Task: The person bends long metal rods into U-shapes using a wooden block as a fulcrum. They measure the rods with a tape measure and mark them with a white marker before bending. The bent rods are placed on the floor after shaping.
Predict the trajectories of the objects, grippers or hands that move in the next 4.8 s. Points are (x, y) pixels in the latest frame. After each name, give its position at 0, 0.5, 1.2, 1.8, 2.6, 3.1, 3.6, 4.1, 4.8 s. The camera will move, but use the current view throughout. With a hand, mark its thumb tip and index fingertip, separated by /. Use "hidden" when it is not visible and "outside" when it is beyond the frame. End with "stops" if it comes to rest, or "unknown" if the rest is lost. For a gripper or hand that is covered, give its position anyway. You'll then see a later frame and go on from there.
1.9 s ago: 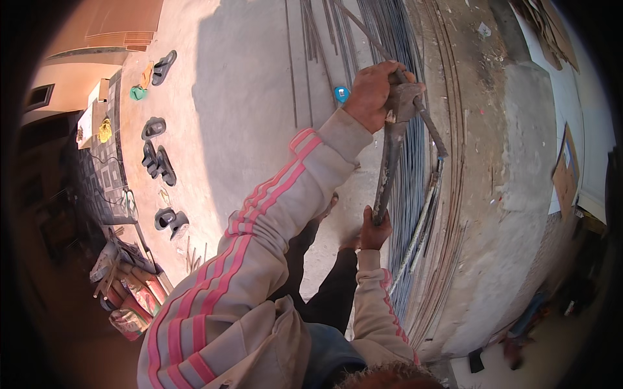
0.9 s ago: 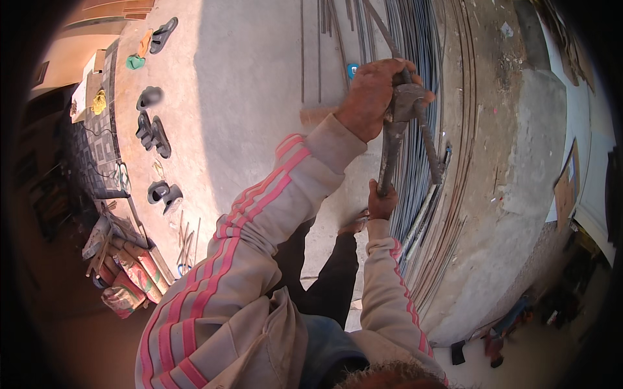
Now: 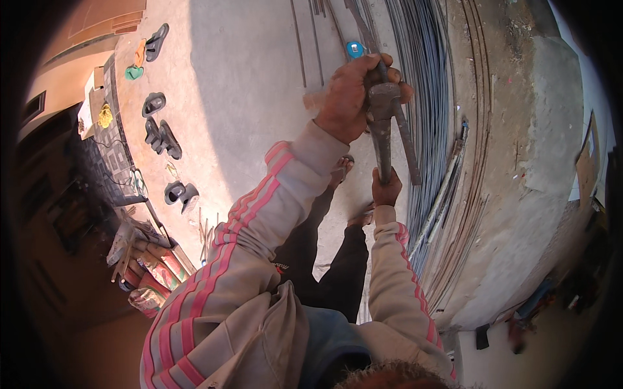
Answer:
steel rod with hooked end: (366, 39) (365, 59) (353, 77) (386, 63) (379, 62) (388, 59) (380, 61) (375, 79) (371, 64)
long dark rebar bending key: (383, 151) (373, 154) (362, 165) (384, 158) (381, 161) (381, 157) (384, 161) (373, 166) (366, 172)
left hand: (372, 57)/(391, 63) (398, 100)/(391, 91) (354, 93)/(362, 93) (389, 70)/(399, 76) (382, 67)/(392, 83) (390, 62)/(401, 75) (385, 68)/(395, 81) (392, 99)/(388, 105) (374, 99)/(371, 97)
right hand: (374, 168)/(380, 173) (366, 170)/(369, 170) (360, 181)/(365, 182) (372, 178)/(378, 179) (371, 179)/(375, 179) (365, 172)/(370, 170) (373, 176)/(378, 179) (365, 179)/(368, 181) (356, 184)/(362, 186)

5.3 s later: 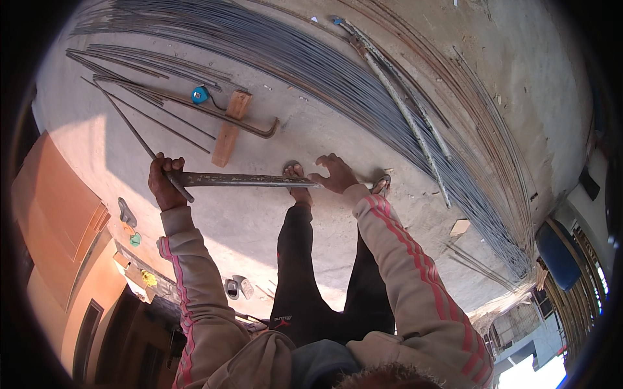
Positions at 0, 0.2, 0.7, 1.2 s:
long dark rebar bending key: (263, 181) (282, 182) (273, 186) (281, 184)
chipped bending key with blue head: (407, 89) (407, 89) (394, 82) (425, 87)
left hand: (157, 155)/(161, 154) (151, 159)/(153, 163) (145, 165)/(148, 166) (157, 151)/(163, 153)
right hand: (312, 176)/(319, 165) (412, 132)/(416, 128) (428, 145)/(433, 136) (477, 139)/(462, 121)

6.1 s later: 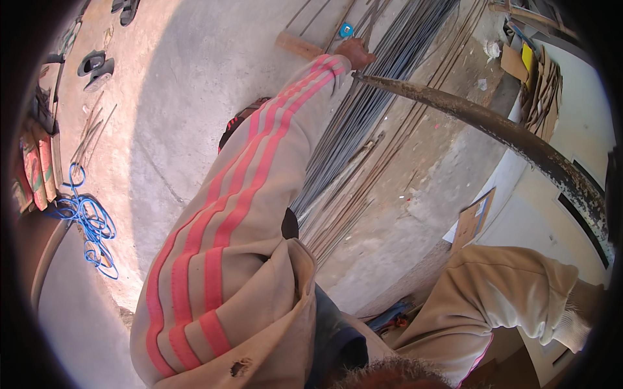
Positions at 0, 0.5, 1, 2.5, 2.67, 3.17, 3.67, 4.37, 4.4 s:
steel rod with hooked end: (371, 24) (373, 23) (374, 28) (380, 38) (381, 39) (378, 37) stops
long dark rebar bending key: hidden hidden (313, 108) (328, 106) (330, 107) (322, 110) (327, 108) (323, 112) (323, 112)
chipped bending key with blue head: hidden hidden (411, 214) (385, 191) (387, 192) (380, 189) (380, 190) (368, 200) (366, 196)
left hand: (373, 56)/(361, 52) (378, 54)/(368, 51) (369, 57)/(368, 53) (389, 71)/(377, 63) (392, 74)/(370, 63) (390, 70)/(368, 59) (390, 72)/(368, 62) (384, 75)/(366, 67) (383, 74)/(366, 67)

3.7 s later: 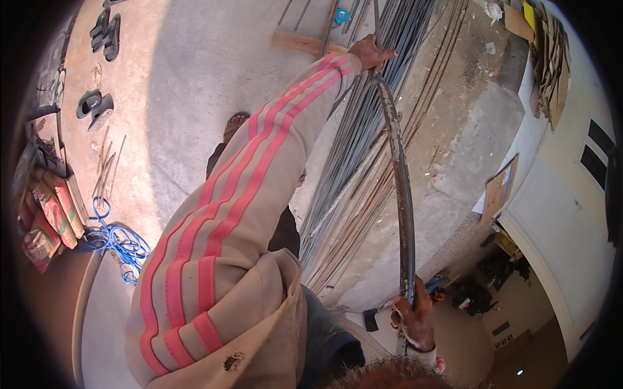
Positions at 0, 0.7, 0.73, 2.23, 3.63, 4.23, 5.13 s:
steel rod with hooked end: (377, 19) (373, 23) (372, 21) (370, 18) (345, 8) outside (349, 13)
long dark rebar bending key: (338, 103) (335, 109) (334, 109) (324, 90) (309, 121) (295, 117) (321, 136)
chipped bending key with blue head: (403, 190) (391, 201) (390, 198) (319, 139) (298, 141) (271, 144) (302, 141)
left hand: (396, 56)/(371, 48) (390, 61)/(370, 54) (389, 61)/(370, 54) (372, 28)/(365, 30) (340, 25)/(335, 21) (298, 17)/(299, 14) (345, 34)/(341, 34)
right hand: (396, 298)/(403, 277) (378, 289)/(383, 279) (376, 287)/(381, 277) (299, 231)/(308, 222) (286, 228)/(291, 224) (278, 229)/(281, 227) (295, 218)/(301, 218)

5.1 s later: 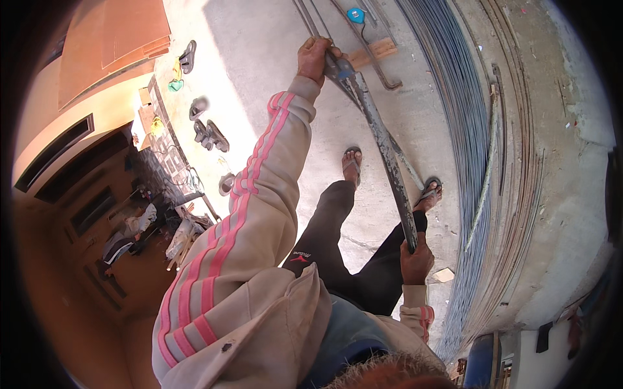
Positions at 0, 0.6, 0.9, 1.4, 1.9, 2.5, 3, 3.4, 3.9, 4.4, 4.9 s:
steel rod with hooked end: (311, 24) (326, 19) (338, 5) (321, 18) (303, 28) (299, 30) (283, 33) (276, 27) (287, 35) (290, 36) (264, 14)
long dark rebar bending key: (392, 144) (388, 121) (396, 123) (374, 110) (386, 138) (354, 109) (367, 136) (355, 134) (346, 129) (344, 134) (345, 126)
chipped bending key with blue head: (388, 156) (405, 141) (424, 136) (395, 140) (375, 138) (374, 142) (351, 158) (385, 151) (477, 153) (473, 102) (473, 102)
left hand: (328, 41)/(330, 42) (345, 30)/(346, 31) (361, 20)/(361, 23) (338, 33)/(339, 36) (316, 42)/(320, 45) (318, 47)/(320, 47) (295, 61)/(298, 62) (287, 65)/(290, 65) (283, 65)/(285, 70) (277, 77)/(282, 80) (270, 65)/(281, 80)
right hand: (407, 241)/(414, 239) (422, 219)/(430, 220) (433, 216)/(441, 213) (412, 220)/(421, 216) (398, 210)/(406, 211) (398, 215)/(408, 212) (376, 224)/(385, 222) (399, 223)/(406, 223) (470, 173)/(478, 170) (446, 158)/(452, 154) (368, 150)/(374, 148)

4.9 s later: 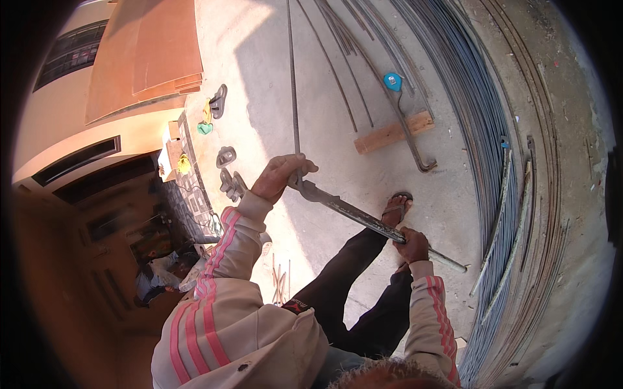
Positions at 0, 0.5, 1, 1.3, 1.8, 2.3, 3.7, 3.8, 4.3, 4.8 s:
steel rod with hooked end: (294, 97) (337, 89) (371, 107) stops
long dark rebar bending key: (375, 224) (477, 199) (487, 220) (472, 204) (463, 158) stops
straight steel rod: (350, 68) (350, 68) (350, 68) (350, 68) (350, 68) (350, 68) (344, 61) (343, 57) (336, 71) (336, 70)
left hand: (300, 155)/(311, 171) (372, 162)/(378, 167) (403, 155)/(406, 158) (408, 148)/(403, 151) (364, 120)/(360, 119) (371, 115)/(366, 114) (366, 103)/(369, 108) (368, 101)/(370, 107) (358, 121)/(359, 125) (353, 117)/(352, 121)
right hand: (395, 240)/(401, 237) (492, 201)/(491, 199) (506, 228)/(508, 225) (485, 221)/(493, 216) (474, 217)/(482, 215) (472, 216)/(480, 215) (400, 157)/(415, 129) stops

